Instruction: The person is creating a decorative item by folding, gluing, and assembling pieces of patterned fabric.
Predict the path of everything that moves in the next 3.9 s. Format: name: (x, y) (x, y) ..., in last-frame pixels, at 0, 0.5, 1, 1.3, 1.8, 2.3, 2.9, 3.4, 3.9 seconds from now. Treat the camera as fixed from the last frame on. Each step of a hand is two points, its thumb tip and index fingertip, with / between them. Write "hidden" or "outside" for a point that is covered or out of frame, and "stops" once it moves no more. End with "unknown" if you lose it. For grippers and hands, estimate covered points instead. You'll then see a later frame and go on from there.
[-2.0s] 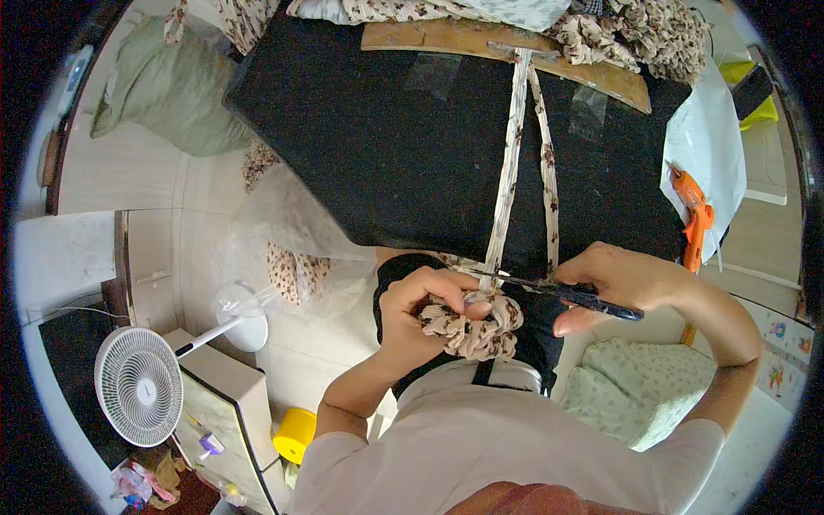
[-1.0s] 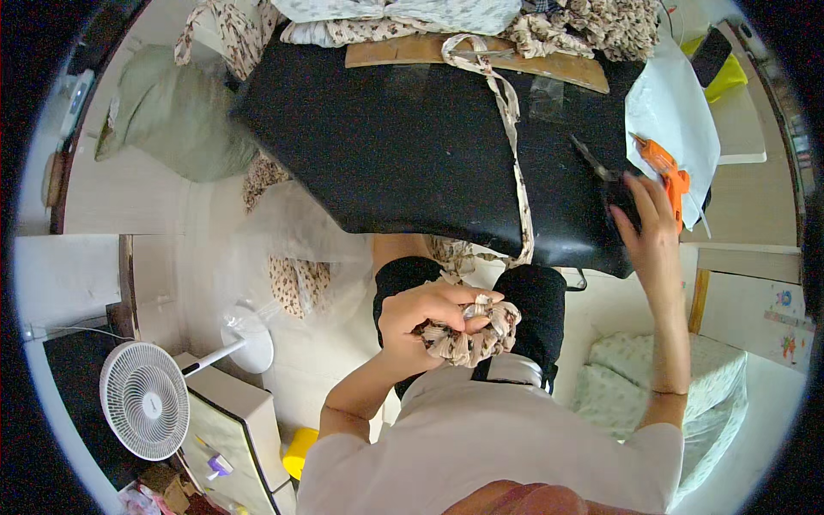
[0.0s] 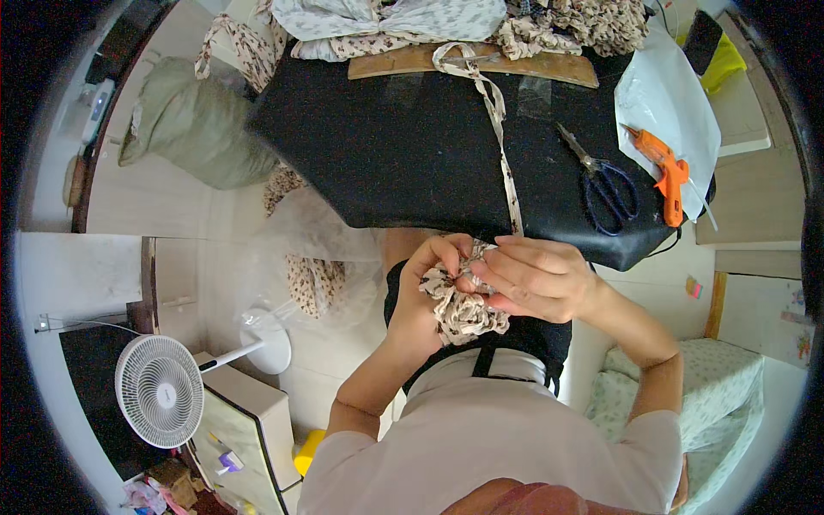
floral scrunchie with fabric tails: (463, 301) (467, 294) (493, 324) (478, 321) (483, 313) (499, 305) (486, 370) (491, 367) (487, 361)
left hand: (477, 282)/(454, 276) (489, 296)/(445, 273) (489, 308)/(473, 302) (505, 333)/(463, 290) (483, 306)/(463, 270) (492, 327)/(488, 288) (467, 369)/(463, 379) (468, 376)/(465, 382) (472, 365)/(462, 375)
right hand: (493, 298)/(484, 271) (517, 287)/(491, 251) (502, 308)/(496, 304) (497, 318)/(501, 298) (496, 330)/(494, 287) (506, 301)/(504, 262) (481, 370)/(485, 342) (487, 368)/(490, 336) (494, 361)/(489, 352)

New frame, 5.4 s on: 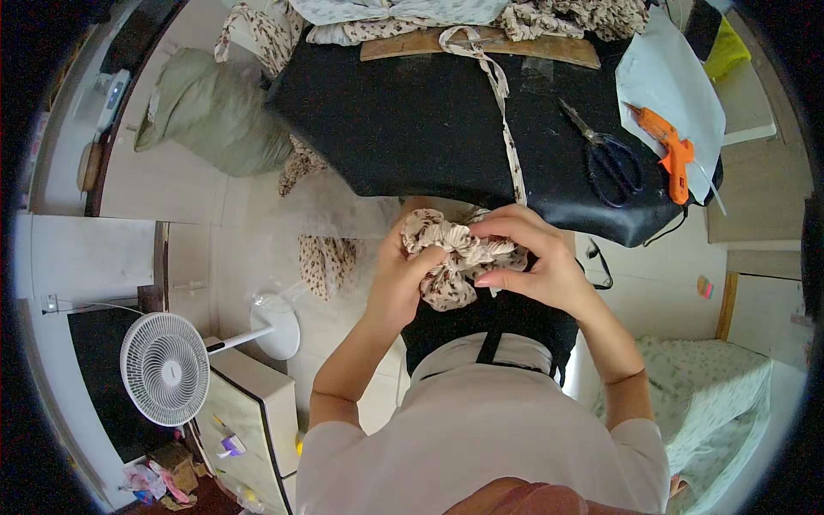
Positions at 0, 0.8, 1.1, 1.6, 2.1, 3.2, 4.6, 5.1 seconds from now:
floral scrunchie with fabric tails: (455, 254) (447, 249) (451, 250) (451, 263) (451, 275) (450, 277) (210, 158) (311, 202)
left hand: (447, 243)/(446, 222) (455, 268)/(443, 239) (458, 267)/(446, 241) (463, 286)/(448, 264) (461, 301)/(454, 261) (457, 285)/(452, 256) (165, 96)/(152, 79) (300, 190)/(281, 150)
right hand: (481, 271)/(483, 236) (484, 261)/(483, 251) (482, 260)/(476, 250) (492, 292)/(499, 286) (482, 302)/(489, 279) (487, 289)/(489, 275) (330, 217)/(324, 183) (322, 222)/(325, 186)

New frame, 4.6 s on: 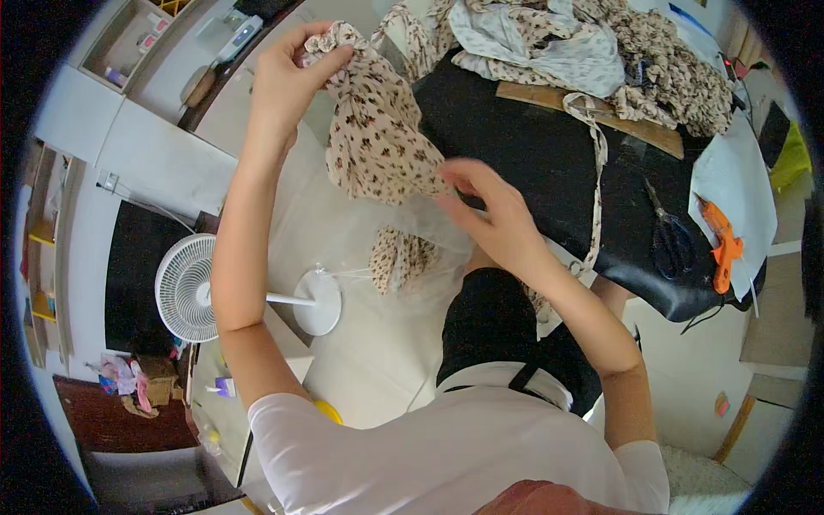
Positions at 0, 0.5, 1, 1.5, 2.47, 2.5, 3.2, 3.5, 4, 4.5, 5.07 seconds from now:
floral scrunchie with fabric tails: (369, 118) (433, 190) (450, 218) (463, 202) (458, 204) (458, 205) (492, 216) (491, 208) (512, 199) (496, 206) (488, 203)
left hand: (348, 53)/(334, 34) (434, 174)/(422, 140) (459, 197)/(454, 172) (468, 188)/(464, 174) (461, 206)/(459, 185) (460, 205)/(458, 183) (478, 225)/(476, 190) (487, 229)/(483, 216) (477, 222)/(487, 205) (488, 208)/(492, 195) (493, 219)/(493, 193)
right hand: (447, 206)/(451, 178) (434, 209)/(446, 183) (462, 231)/(444, 218) (463, 252)/(491, 211) (476, 252)/(481, 223) (483, 251)/(490, 220) (491, 207)/(493, 179) (489, 229)/(485, 186) (495, 182)/(512, 172) (496, 184)/(487, 158) (509, 217)/(509, 185)

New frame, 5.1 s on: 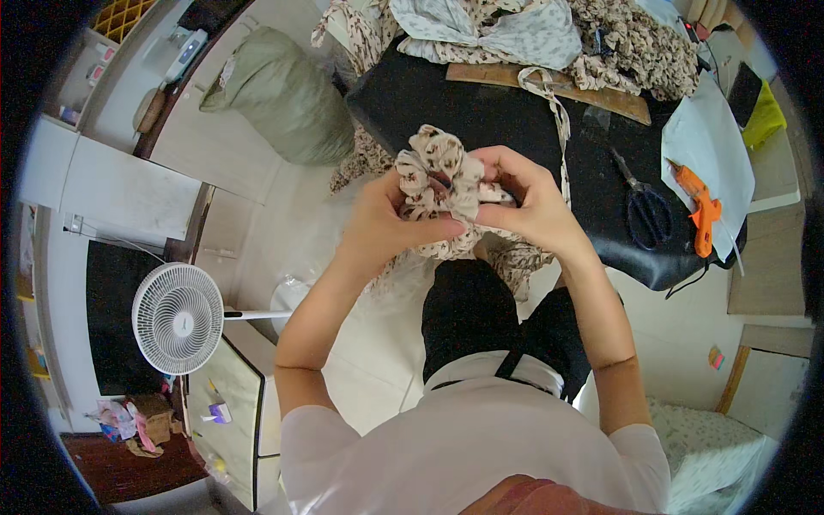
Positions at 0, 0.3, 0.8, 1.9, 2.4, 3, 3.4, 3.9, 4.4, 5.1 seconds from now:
floral scrunchie with fabric tails: (445, 196) (428, 190) (446, 198) (453, 297) (451, 270) (442, 270) (435, 268) (422, 226) (304, 156) (252, 146)
left hand: (454, 212)/(450, 184) (435, 199)/(423, 176) (441, 213)/(438, 191) (432, 296)/(440, 279) (430, 269)/(419, 239) (433, 275)/(422, 246) (431, 271)/(418, 240) (367, 214)/(366, 189) (252, 113)/(250, 109) (193, 107)/(193, 103)
right hand: (470, 208)/(466, 173) (477, 214)/(485, 210) (459, 218)/(458, 168) (491, 276)/(492, 263) (482, 236)/(477, 230) (481, 257)/(470, 231) (484, 252)/(470, 237) (503, 226)/(494, 194) (483, 296)/(478, 287) (483, 302)/(482, 299)

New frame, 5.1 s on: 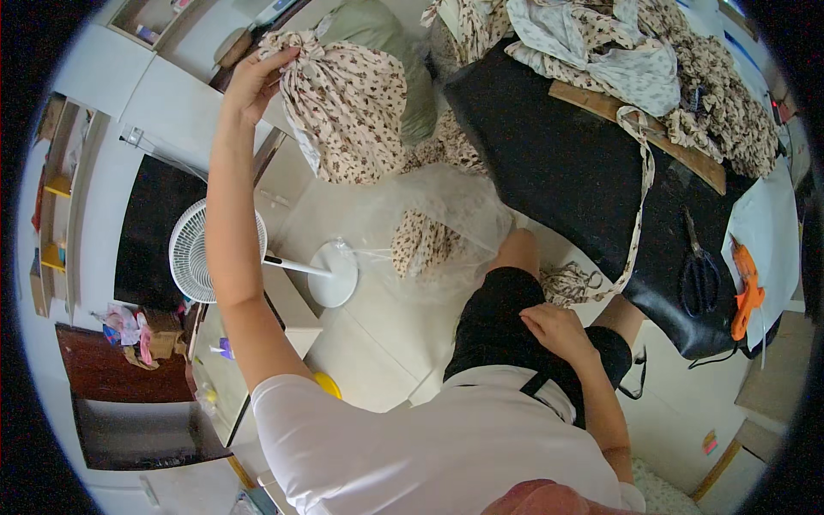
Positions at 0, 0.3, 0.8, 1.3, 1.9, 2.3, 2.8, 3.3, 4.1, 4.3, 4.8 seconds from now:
floral scrunchie with fabric tails: (342, 106) (349, 136) (403, 257) (425, 248) (444, 242) stops
long floral fabric strip: (642, 201) (642, 201) (642, 201) (642, 201) (643, 180) (639, 189) (635, 197) (573, 130) (612, 138) (635, 165) (661, 148)
left hand: (293, 52)/(293, 48) (280, 94)/(284, 88) (400, 230)/(403, 225) (443, 228)/(444, 217) (566, 232)/(578, 230) (630, 192)/(618, 190) (635, 210)/(624, 199) (570, 32)/(572, 33) outside outside (527, 298)/(531, 299)
right hand: (526, 321)/(526, 317) (530, 325)/(531, 321) (554, 346)/(555, 343) (613, 334)/(607, 321) (660, 68)/(656, 85) (675, 151)/(676, 145) (667, 159)/(662, 137) (669, 155)/(663, 137) (606, 175)/(604, 167) (635, 161)/(633, 156) (671, 141)/(667, 134)

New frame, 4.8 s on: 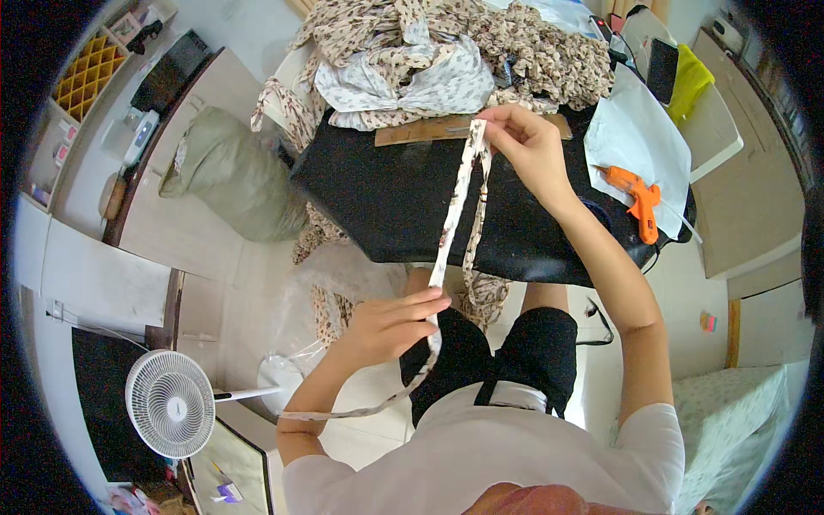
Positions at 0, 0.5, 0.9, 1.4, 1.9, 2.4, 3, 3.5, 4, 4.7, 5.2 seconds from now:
long floral fabric strip: (474, 142) (473, 181) (444, 163) (414, 166) (433, 156) (441, 183) (456, 165) (444, 150) (472, 110) (479, 126) (451, 139)
left hand: (427, 329)/(429, 329) (426, 273)/(431, 253) (392, 136)/(411, 152) (334, 155)/(345, 174) (411, 159)/(418, 191) (414, 178)/(424, 196) (436, 154)/(446, 161) (442, 116)/(446, 114) (470, 64)/(479, 57) (492, 179)/(506, 173) (413, 178)/(419, 160)
right hand: (485, 128)/(480, 124) (480, 149)/(475, 138) (468, 179)/(466, 166) (434, 167)/(436, 156) (457, 167)/(458, 157) (470, 212)/(472, 204) (505, 144)/(493, 130) (503, 141)/(491, 128) (500, 148)/(489, 128) (494, 144)/(493, 135) (462, 146)/(479, 145)

